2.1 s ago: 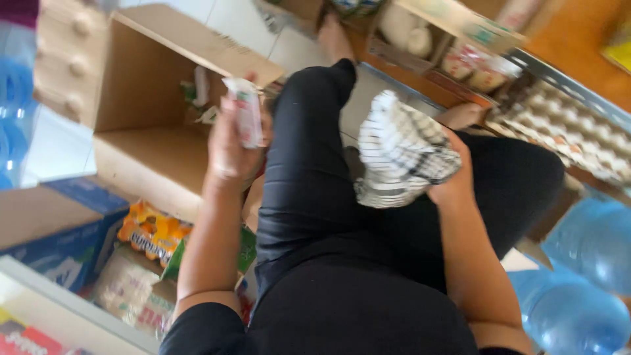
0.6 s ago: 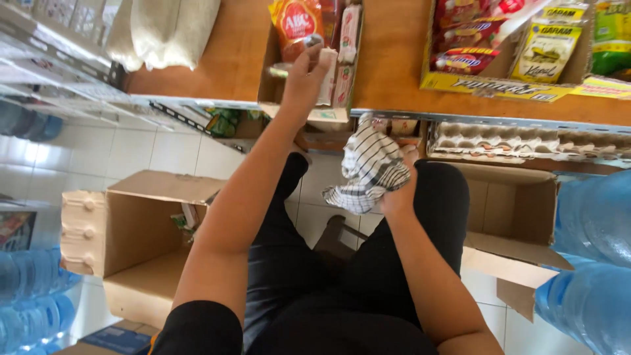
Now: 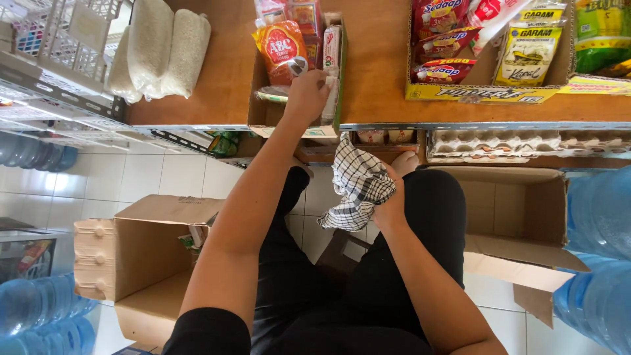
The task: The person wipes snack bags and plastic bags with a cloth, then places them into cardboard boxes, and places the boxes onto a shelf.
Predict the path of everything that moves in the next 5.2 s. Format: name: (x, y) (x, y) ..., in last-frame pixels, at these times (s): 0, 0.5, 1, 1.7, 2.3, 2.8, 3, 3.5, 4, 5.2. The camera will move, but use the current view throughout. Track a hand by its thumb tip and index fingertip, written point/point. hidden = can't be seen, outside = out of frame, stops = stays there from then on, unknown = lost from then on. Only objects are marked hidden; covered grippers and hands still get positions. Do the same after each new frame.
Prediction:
black-and-white checked cloth: (358, 183) (359, 184) (365, 186) (365, 187) (363, 188) (363, 185) (365, 188) (366, 185) (380, 200) (373, 239)
white and pink snack packet: (329, 97) (302, 95) (317, 85) (299, 94) (326, 93) (343, 94) (351, 90) (355, 97) (337, 118) (337, 118)
white and pink snack packet: (196, 236) (196, 236) (196, 236) (196, 236) (196, 236) (196, 236) (196, 236) (196, 236) hidden (228, 220)
left hand: (329, 82)/(326, 73) (291, 76)/(302, 64) (323, 92)/(314, 66) (303, 84)/(299, 61) (337, 93)/(324, 72) (339, 100)/(338, 71) (346, 100)/(341, 67) (347, 112)/(345, 80) (168, 225)/(160, 215) (239, 219)/(225, 217)
right hand: (369, 174)/(368, 158) (368, 173)/(366, 158) (377, 174)/(374, 160) (376, 174)/(374, 160) (373, 176)/(370, 162) (373, 174)/(370, 160) (374, 174)/(371, 161) (380, 169)/(372, 160) (383, 178)/(372, 176) (369, 214)/(367, 207)

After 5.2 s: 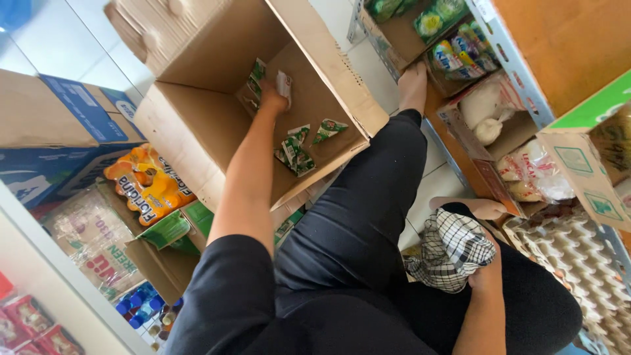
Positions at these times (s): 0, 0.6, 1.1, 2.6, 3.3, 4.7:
black-and-white checked cloth: (453, 249) (516, 247) (538, 239) (454, 278) (451, 259) (617, 201)
white and pink snack packet: (284, 89) (442, 174) (514, 220) (455, 206) (477, 218) hidden
small cardboard box of sachets: (596, 158) (596, 158) (596, 158) (596, 158) outside outside
left hand: (287, 94)/(273, 77) (433, 211)/(456, 171) (525, 251)/(553, 211) (473, 202)/(474, 198) (592, 131)/(618, 104) (596, 96)/(610, 81)
right hand: (474, 231)/(469, 218) (528, 262)/(535, 240) (560, 232)/(569, 216) (460, 264)/(477, 218) (470, 240)/(469, 226) outside

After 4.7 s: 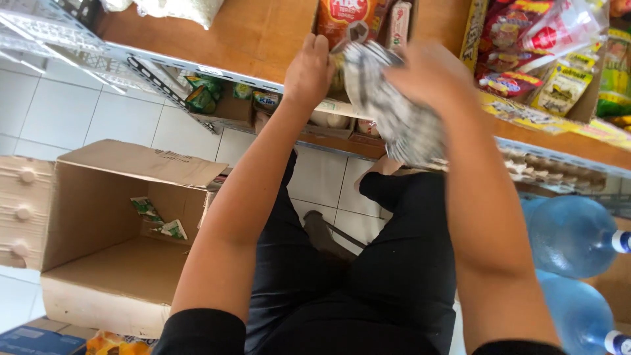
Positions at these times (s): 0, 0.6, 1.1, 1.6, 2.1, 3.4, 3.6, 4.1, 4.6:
black-and-white checked cloth: (392, 104) (355, 222) (353, 218) (356, 199) (351, 172) (409, 180) (407, 179) (344, 194) (278, 276)
white and pink snack packet: (443, 83) (443, 83) (443, 83) (443, 83) (413, 25) hidden hidden hidden hidden
white and pink snack packet: hidden (355, 74) (355, 68) (356, 60) (370, 39) hidden hidden hidden hidden
small cardboard box of sachets: (363, 54) (342, 39) (342, 39) (342, 39) (361, 15) hidden hidden hidden hidden
large open cardboard box: (123, 237) (123, 237) (123, 237) (123, 237) (123, 237) (123, 237) (123, 237) (145, 312) (176, 303)
yellow-green packet in clear plastic: (336, 71) (313, 67) (327, 57) (327, 57) (346, 33) hidden hidden hidden hidden
left hand: (331, 60)/(323, 50) (348, 85)/(356, 53) (369, 70)/(360, 32) (328, 76)/(265, 50) (341, 65)/(301, 29) (167, 242)/(154, 236) (179, 241)/(162, 237) (178, 291)/(139, 309) (216, 286)/(215, 275)
right hand: (384, 76)/(401, 77) (339, 199)/(342, 197) (337, 196)/(349, 193) (341, 168)/(342, 168) (345, 142)/(356, 122) (406, 165)/(406, 152) (401, 165)/(402, 154) (335, 181)/(334, 163) (269, 282)/(232, 266)

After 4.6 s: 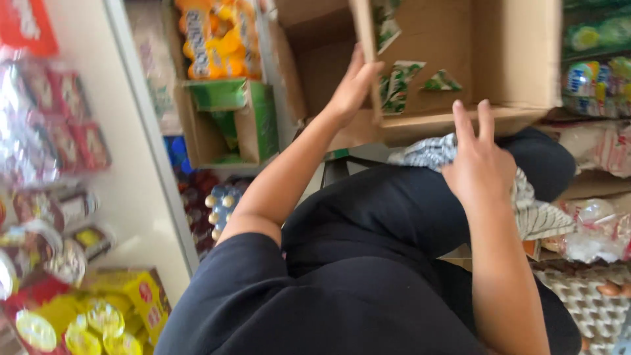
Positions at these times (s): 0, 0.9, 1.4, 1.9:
black-and-white checked cloth: (483, 182) (472, 157) (467, 145) (454, 136)
large open cardboard box: (454, 59) (436, 62) (429, 63) (416, 62)
left hand: (378, 63)/(364, 42) (285, 149)/(284, 157) (305, 159)/(301, 126) (312, 153)/(308, 140)

